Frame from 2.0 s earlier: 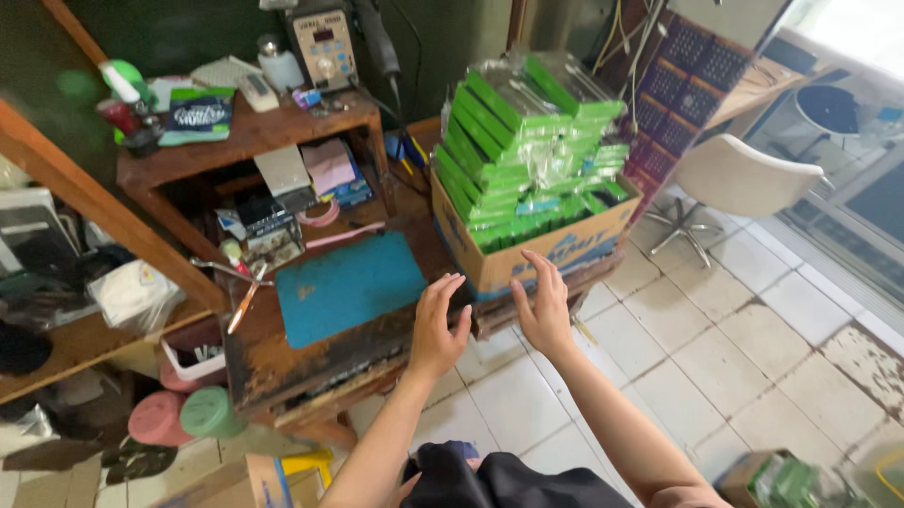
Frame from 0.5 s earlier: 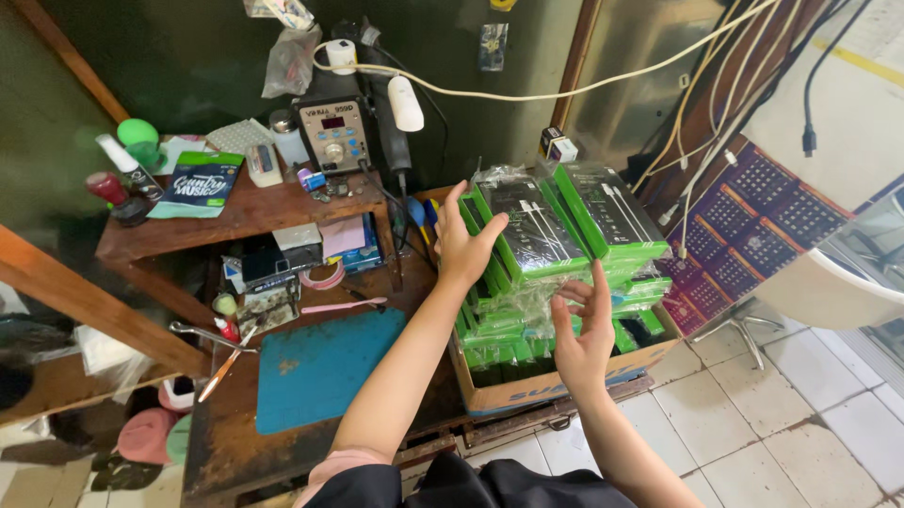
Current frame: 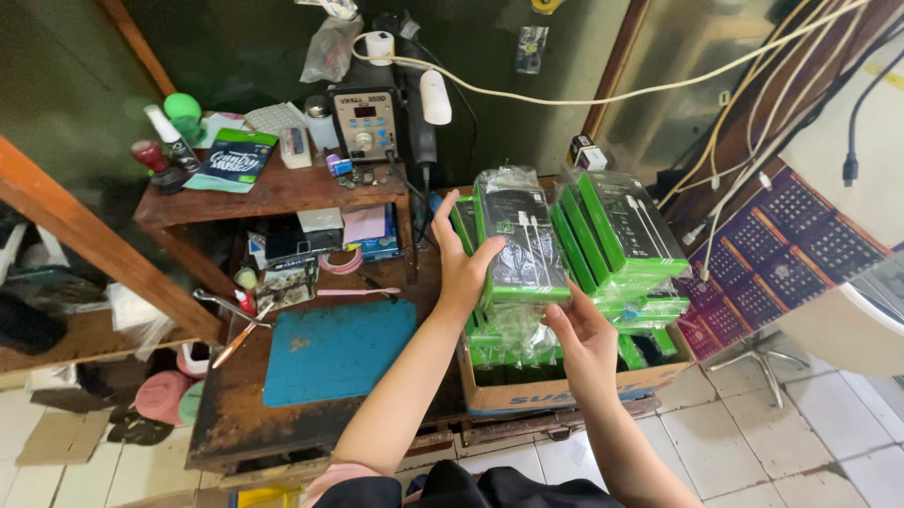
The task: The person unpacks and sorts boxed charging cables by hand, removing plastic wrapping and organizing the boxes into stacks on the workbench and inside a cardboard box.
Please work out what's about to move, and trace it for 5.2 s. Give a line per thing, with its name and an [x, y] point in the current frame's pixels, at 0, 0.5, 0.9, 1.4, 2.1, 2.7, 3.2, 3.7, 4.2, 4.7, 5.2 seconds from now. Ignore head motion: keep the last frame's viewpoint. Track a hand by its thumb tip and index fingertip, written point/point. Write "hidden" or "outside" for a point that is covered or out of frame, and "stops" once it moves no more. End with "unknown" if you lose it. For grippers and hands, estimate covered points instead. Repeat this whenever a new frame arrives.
green-black cable box in plastic wrap: [520, 243] [363, 311] [244, 353] [214, 369] [300, 334] [268, 343] [171, 389] [171, 389] hidden hidden hidden
green-black cable box in long plastic bag: hidden hidden [203, 345] [193, 358] [190, 374] [231, 373] [249, 361] [239, 356] [257, 352] [265, 348] [264, 357]
left hand: [499, 240]/[456, 194] [344, 324]/[310, 269] [241, 360]/[211, 307] [213, 361]/[209, 326] [177, 357]/[162, 342] [207, 366]/[194, 361] [220, 359]/[230, 349] [222, 358]/[262, 371] [254, 388]/[217, 355] [261, 366]/[247, 358] [258, 374]/[244, 357]
right hand: [552, 309]/[560, 278] [434, 356]/[428, 331] [280, 342]/[302, 282] [251, 357]/[272, 306] [331, 311]/[335, 320] [288, 356]/[307, 321] [225, 378]/[229, 365] [237, 378]/[234, 337] [271, 377]/[281, 361] [278, 360]/[304, 355] [283, 369]/[311, 343]

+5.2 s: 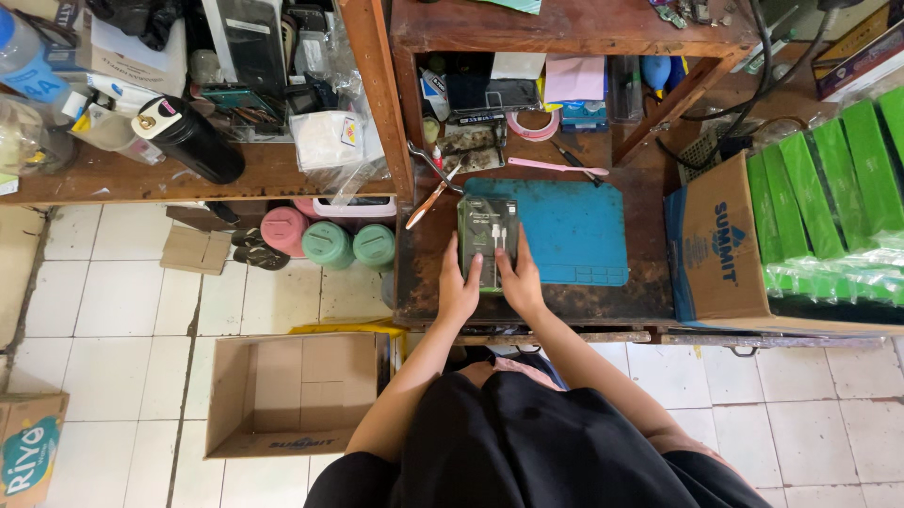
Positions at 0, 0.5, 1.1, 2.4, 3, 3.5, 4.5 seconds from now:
green-black cable box in long plastic bag: [489, 237] [461, 243] [459, 250] stops
bunch of wrapped green-black cable boxes: hidden hidden hidden outside outside [803, 199] [542, 261]
left hand: [480, 254]/[454, 231] [456, 262]/[430, 236] [474, 264]/[447, 230] outside outside [751, 262]/[715, 186] [538, 284]/[509, 213]
right hand: [499, 251]/[522, 224] [474, 261]/[494, 231] [494, 261]/[514, 231] outside outside [805, 276]/[867, 222] [562, 249]/[576, 195]

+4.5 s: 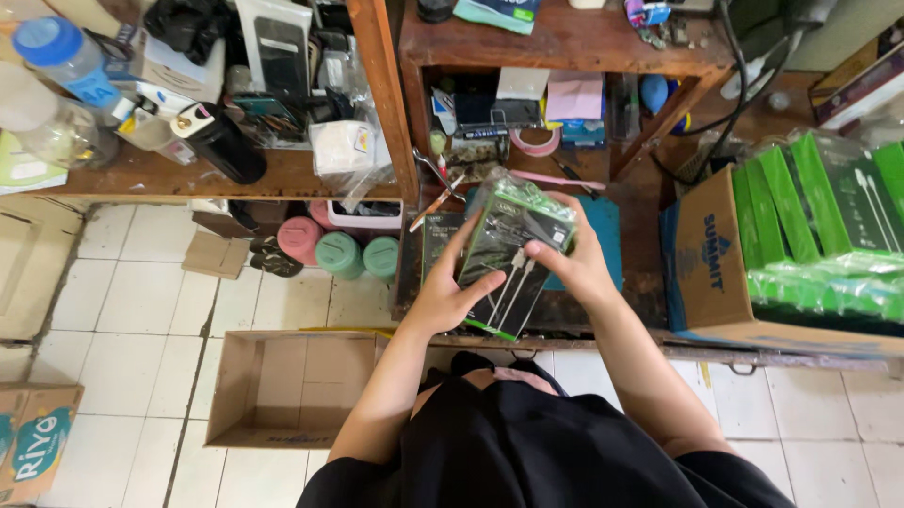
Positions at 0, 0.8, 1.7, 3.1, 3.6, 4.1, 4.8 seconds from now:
bunch of wrapped green-black cable boxes: [508, 257] [459, 237] [453, 247] [469, 250] stops
bunch of wrapped green-black cable boxes: [845, 200] [845, 200] [845, 200] [845, 200] [852, 187] [827, 194] [696, 253]
left hand: [503, 277]/[480, 213] [445, 242]/[425, 213] [428, 252]/[414, 225] [779, 242]/[765, 193] [865, 205]/[787, 145] [805, 205]/[761, 160] [656, 274]/[644, 205]
right hand: [528, 247]/[545, 200] [480, 235]/[471, 234] [472, 249]/[494, 217] outside [897, 292]/outside [854, 288]/outside [789, 214]/[805, 144]

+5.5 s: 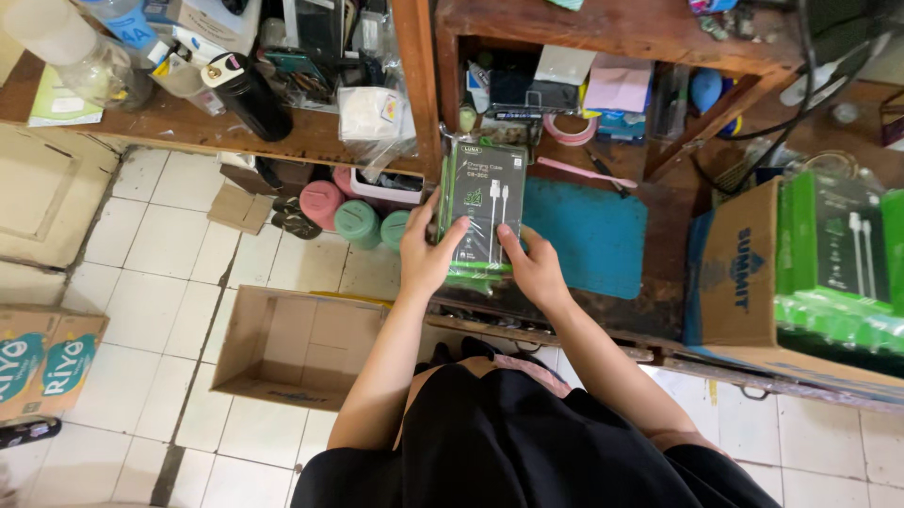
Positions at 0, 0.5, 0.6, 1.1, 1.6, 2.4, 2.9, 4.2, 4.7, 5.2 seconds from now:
bunch of wrapped green-black cable boxes: [482, 205] [473, 219] [470, 221] [466, 221] [479, 225] stops
left hand: [464, 221]/[440, 188] [456, 232]/[440, 206] [453, 229]/[439, 199] [440, 228]/[435, 199] [452, 227]/[433, 190] [796, 291]/[797, 246] [833, 280]/[791, 233] [798, 299]/[792, 284] [785, 304]/[775, 279] [822, 276]/[761, 252]
right hand: [503, 230]/[499, 235] [489, 241]/[496, 228] [490, 244]/[502, 220] [480, 256]/[502, 230] [503, 261]/[524, 228] [866, 332]/outside [856, 336]/outside [866, 337]/outside [844, 335]/[903, 294] [866, 346]/outside

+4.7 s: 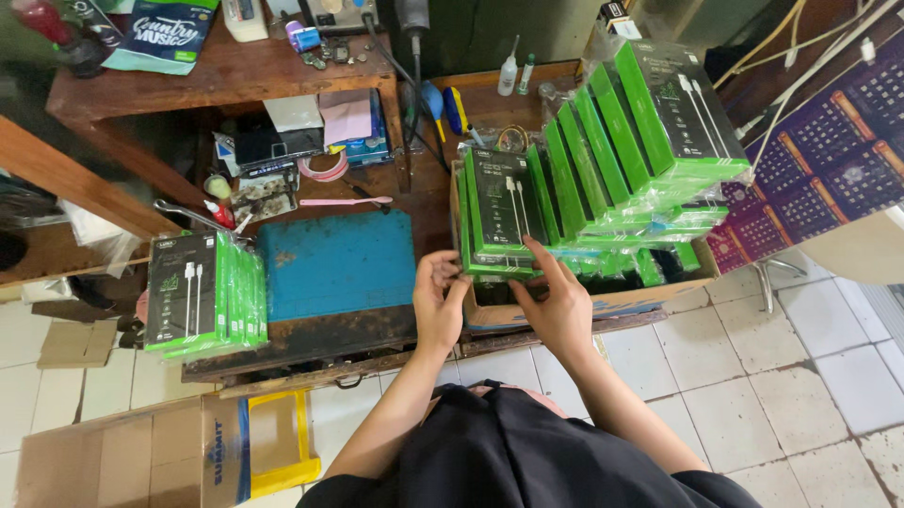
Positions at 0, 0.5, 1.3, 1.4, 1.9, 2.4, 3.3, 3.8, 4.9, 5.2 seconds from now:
bunch of wrapped green-black cable boxes: [500, 207] [496, 206] [393, 255] [380, 264] [340, 279] [334, 284] [331, 277] [316, 282] [303, 284] [300, 279]
left hand: [468, 273]/[457, 253] [489, 240]/[461, 232] [368, 304]/[343, 263] [358, 305]/[327, 264] [334, 304]/[258, 254] [346, 308]/[301, 257] [319, 318]/[316, 315] [319, 329]/[336, 333] [323, 326]/[338, 339] [347, 311]/[359, 326]
right hand: [513, 283]/[527, 236] [516, 289]/[524, 243] [392, 270]/[410, 227] [386, 285]/[393, 246] [355, 302]/[359, 259] [346, 310]/[341, 254] [345, 283]/[352, 277] [313, 293]/[331, 267] [310, 293]/[344, 272] [331, 281]/[344, 250]

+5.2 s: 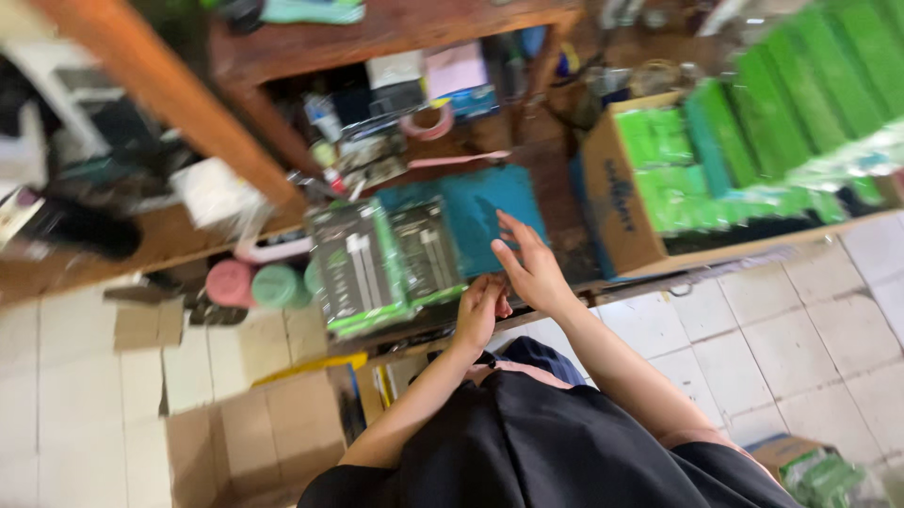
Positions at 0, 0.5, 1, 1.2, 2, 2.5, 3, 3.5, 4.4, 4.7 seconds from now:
bunch of green-black cable boxes in loose plastic: outside outside outside outside outside [677, 199] [593, 218] [532, 203] [511, 216] [499, 229]
left hand: [495, 276]/[506, 290] [726, 193]/[728, 183] outside/[860, 22] outside/[843, 31] outside/[903, 60] [657, 207]/[704, 124] [492, 181]/[428, 110] [495, 244]/[500, 202] [522, 281]/[486, 252] [512, 289]/[477, 253]
right hand: [497, 246]/[501, 214] outside outside outside outside [717, 223]/[688, 166] [641, 234]/[595, 191] [568, 220]/[547, 188] [534, 232]/[534, 191] [537, 219]/[576, 144]

